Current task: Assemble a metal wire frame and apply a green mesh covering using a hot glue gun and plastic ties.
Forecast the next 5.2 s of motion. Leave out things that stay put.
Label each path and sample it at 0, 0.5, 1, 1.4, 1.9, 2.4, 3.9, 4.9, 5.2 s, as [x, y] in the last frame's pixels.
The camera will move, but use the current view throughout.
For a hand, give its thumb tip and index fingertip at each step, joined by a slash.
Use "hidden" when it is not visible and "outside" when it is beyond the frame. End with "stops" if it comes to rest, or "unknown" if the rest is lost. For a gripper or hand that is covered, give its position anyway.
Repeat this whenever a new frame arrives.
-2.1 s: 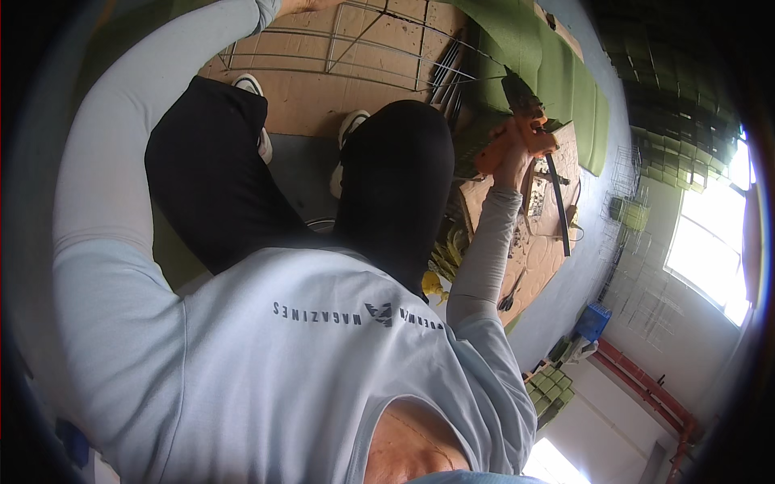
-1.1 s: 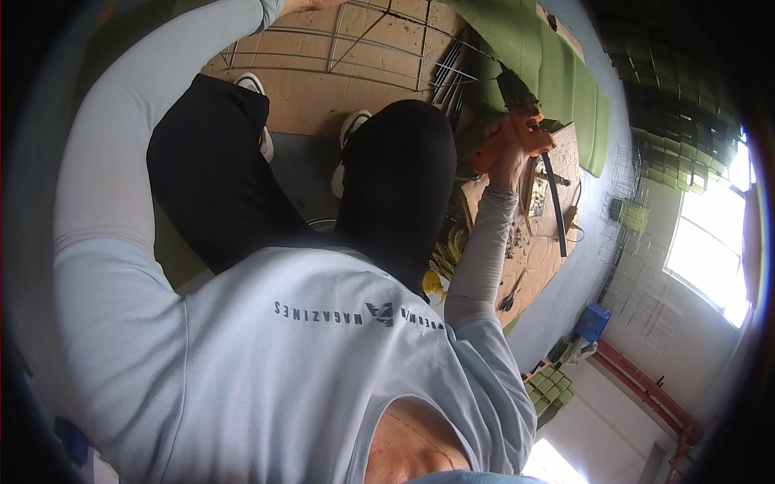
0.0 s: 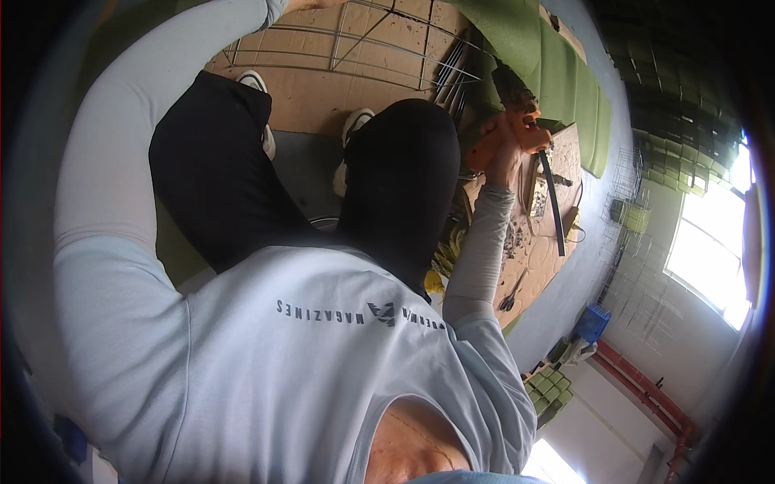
orange hot glue gun: [521, 115] [511, 108] [499, 99] [498, 99] [490, 94] [501, 104] [476, 83] [452, 70] [450, 69]
right hand: [497, 114]/[497, 112] [486, 111]/[489, 104] [475, 104]/[481, 101] [473, 104]/[481, 98] [469, 102]/[473, 97] [477, 109]/[483, 102] [447, 110]/[448, 109] [428, 92]/[432, 87] [418, 98]/[425, 88]

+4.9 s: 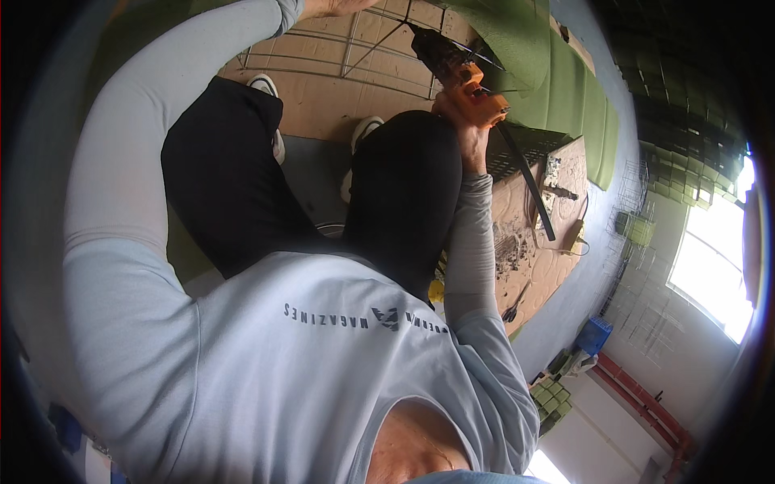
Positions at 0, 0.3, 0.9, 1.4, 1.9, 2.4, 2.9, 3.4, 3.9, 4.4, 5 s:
orange hot glue gun: [461, 83] [459, 81] [468, 87] [496, 106] [460, 83] [455, 81] [477, 101] [560, 230] [556, 232] [566, 226] [566, 226]
green mesh sheet: [509, 29] [506, 27] hidden hidden hidden outside outside outside outside stops
right hand: [437, 105]/[441, 99] [427, 110]/[434, 100] [440, 108]/[443, 106] [464, 118]/[470, 115] [431, 111]/[435, 98] [423, 115]/[423, 99] [444, 124]/[444, 112] [552, 226]/[546, 210] [548, 227]/[539, 216] [547, 178]/[536, 178] [524, 96]/[518, 96]

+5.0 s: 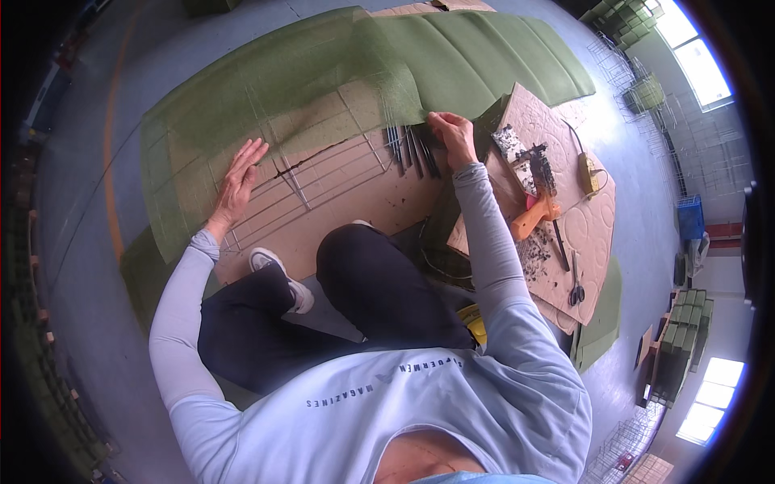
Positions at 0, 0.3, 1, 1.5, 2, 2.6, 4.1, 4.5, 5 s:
green mesh sheet: [276, 103] [281, 101] [280, 104] [279, 105] [280, 112] [281, 108] hidden [265, 117] [265, 117]
left hand: [256, 165]/[268, 144] [264, 169]/[273, 146] [273, 179]/[277, 151] unknown
right hand: [432, 114]/[430, 118] [441, 108]/[440, 112] [439, 113]/[438, 116] [438, 114]/[437, 116] [439, 108]/[436, 112] [437, 111]/[436, 114] [442, 116]/[442, 109] [387, 140]/[394, 106] [300, 196]/[285, 157]

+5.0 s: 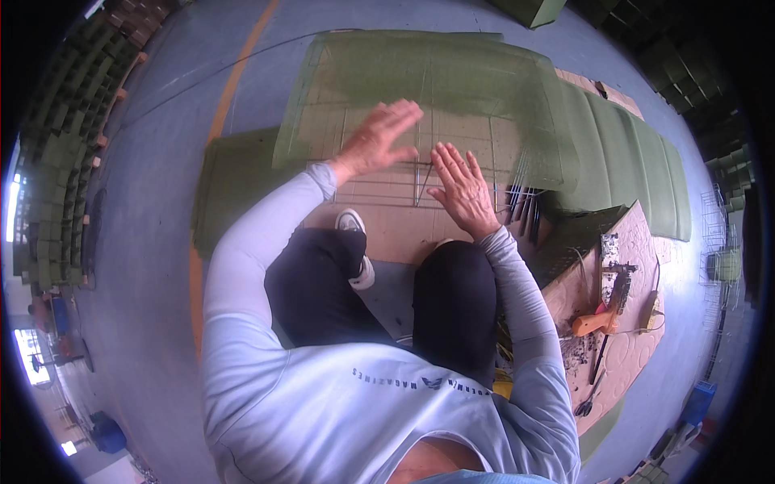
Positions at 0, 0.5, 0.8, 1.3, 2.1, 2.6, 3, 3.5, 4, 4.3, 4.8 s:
green mesh sheet: [424, 103] [429, 106] [424, 108] [430, 111] [430, 112] [418, 111] [431, 118] [431, 129] [419, 122] [422, 123] [413, 124]
left hand: [414, 150]/[414, 105] [292, 89]/[284, 92] [295, 90]/[286, 92] [288, 98]/[284, 99] [283, 97]/[280, 98] [286, 71]/[287, 82] [313, 38]/[314, 47] [313, 43]/[306, 47] [291, 48]/[289, 50] [294, 49]/[292, 52] [283, 50]/[279, 50]
right hand: [431, 191]/[438, 151] [422, 195]/[432, 153] [448, 182]/[467, 140] [572, 187]/[566, 188] [569, 170]/[562, 171] [572, 172]/[566, 173] [584, 173]/[575, 176] [559, 80]/[555, 88] [542, 68]/[540, 70] [553, 71]/[550, 75] [558, 84]/[560, 82]

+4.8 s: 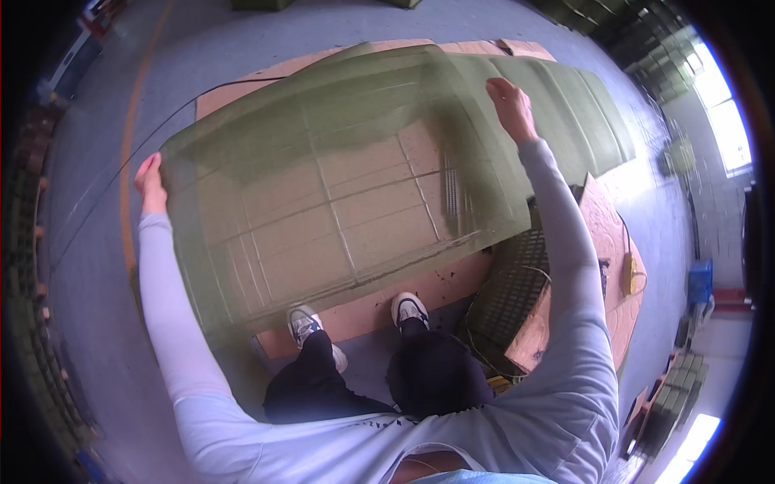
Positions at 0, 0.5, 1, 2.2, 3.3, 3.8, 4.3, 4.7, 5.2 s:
green mesh sheet: [329, 175] [344, 169] [335, 161] [325, 160] [330, 159] [337, 158] stops
left hand: [162, 150]/[159, 149] [176, 141]/[174, 141] [185, 199]/[181, 191] [202, 289]/[196, 272] [199, 289]/[194, 278] [283, 292]/[257, 251] unknown
right hand: [490, 89]/[491, 83] [418, 196]/[415, 143] unknown

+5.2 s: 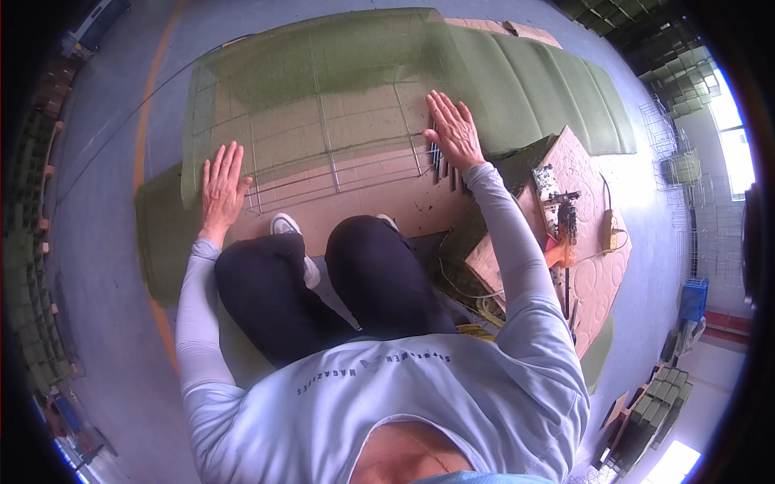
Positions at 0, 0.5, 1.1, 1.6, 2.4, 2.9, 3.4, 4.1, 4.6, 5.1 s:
orange hot glue gun: [566, 242] [566, 242] [566, 242] [566, 242] [566, 242] [566, 242] [566, 242] [565, 241] [502, 208] [445, 191]
right hand: [421, 132]/[432, 96] [384, 151]/[376, 115] [338, 158]/[327, 124] [340, 158]/[335, 118] [447, 132]/[467, 98] [445, 146]/[475, 105] [512, 152]/[536, 136] [551, 248]/[552, 253] [481, 222]/[479, 220] [424, 204]/[424, 208]

